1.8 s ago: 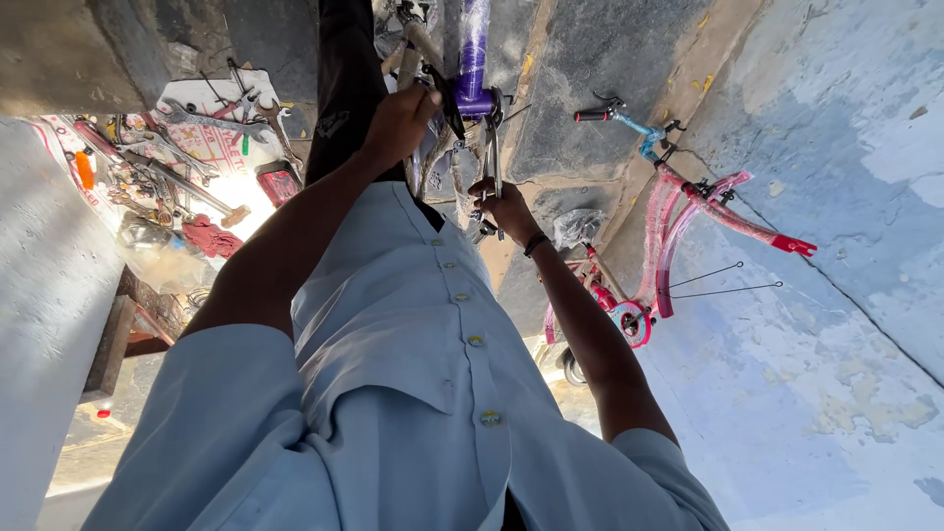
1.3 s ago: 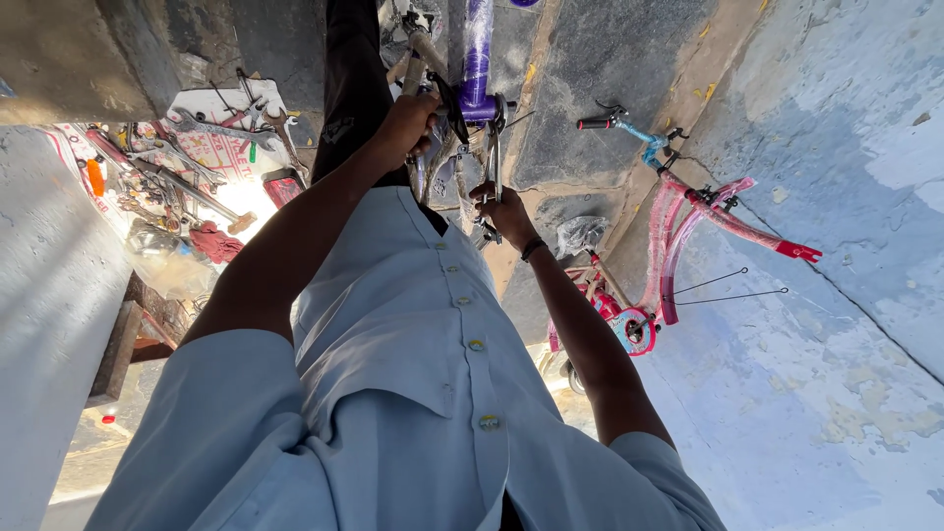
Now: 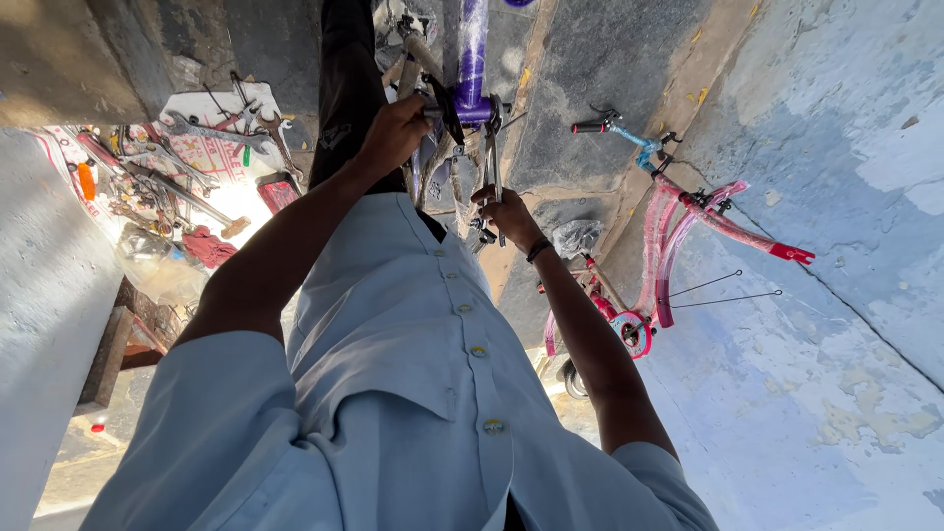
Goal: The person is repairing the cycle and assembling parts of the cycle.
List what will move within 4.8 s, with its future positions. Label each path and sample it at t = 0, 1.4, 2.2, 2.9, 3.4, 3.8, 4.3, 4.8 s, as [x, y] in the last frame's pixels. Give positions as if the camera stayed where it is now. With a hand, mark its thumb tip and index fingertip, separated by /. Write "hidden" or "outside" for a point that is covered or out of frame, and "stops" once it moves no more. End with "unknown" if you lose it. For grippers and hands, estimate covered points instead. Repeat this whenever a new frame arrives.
left hand: [428, 122]/[421, 122] [433, 94]/[429, 111] [455, 100]/[449, 122] [452, 111]/[441, 117] [448, 101]/[432, 114] [443, 93]/[425, 107] [444, 89]/[428, 105] [451, 106]/[436, 114]
right hand: [485, 212]/[475, 201] [488, 214]/[479, 204] [488, 223]/[486, 203] [482, 212]/[483, 194] [487, 211]/[484, 200] [511, 194]/[505, 201] [496, 204]/[490, 192] [482, 210]/[479, 204]

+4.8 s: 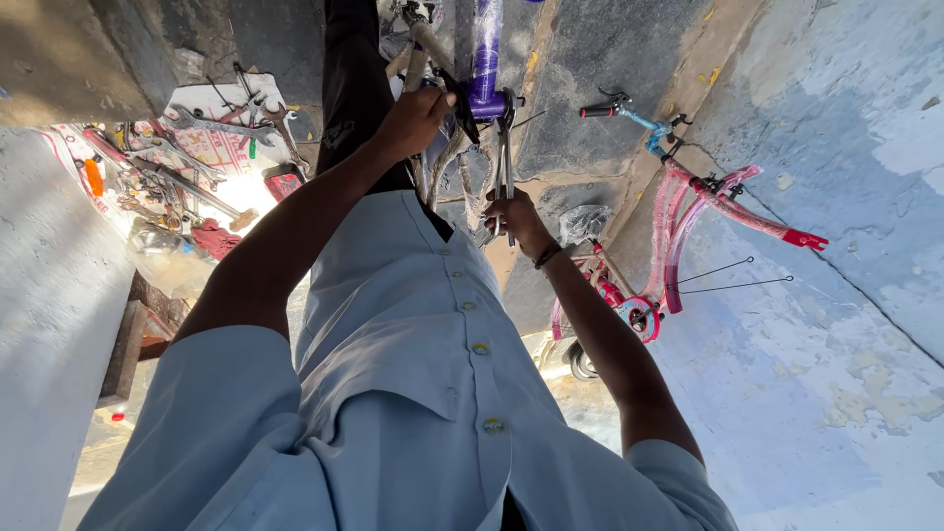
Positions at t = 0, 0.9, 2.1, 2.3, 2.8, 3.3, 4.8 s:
metal slip-joint pliers: [504, 158] [505, 155] [501, 154] [505, 137] [505, 140] [493, 152] [503, 155]
left hand: [454, 102]/[439, 110] [441, 105]/[427, 116] [435, 101]/[417, 114] [432, 97]/[416, 109] [429, 102]/[416, 113] [428, 103]/[412, 116] [432, 116]/[419, 123]
right hand: [490, 207]/[486, 200] [503, 208]/[494, 205] [492, 204]/[486, 202] [510, 169]/[507, 190] [510, 177]/[506, 192] [494, 203]/[488, 204] [507, 200]/[506, 210]

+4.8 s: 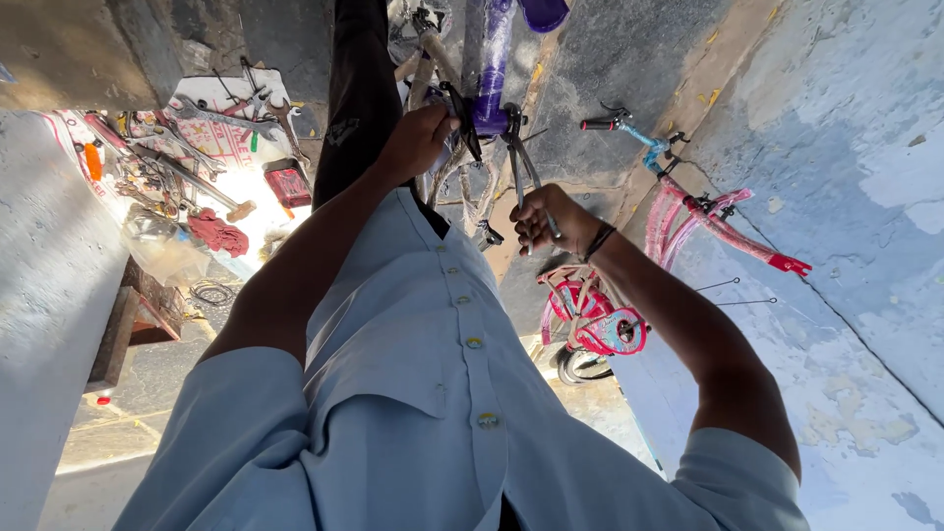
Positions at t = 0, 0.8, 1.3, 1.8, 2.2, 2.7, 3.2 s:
metal slip-joint pliers: [522, 167] [505, 167] [535, 240] [434, 306] [301, 151] [289, 133] [278, 121]
left hand: [457, 122]/[443, 127] [443, 124]/[429, 133] [556, 247]/[544, 218] [423, 307]/[450, 305] [281, 158]/[301, 159] [262, 134]/[287, 127] [246, 131]/[274, 120]
right hand: [523, 210]/[520, 220] [504, 208]/[504, 222] [494, 304]/[488, 275] [366, 280]/[359, 272] [257, 193]/[255, 190] [296, 179]/[307, 183] [297, 162]/[299, 176]

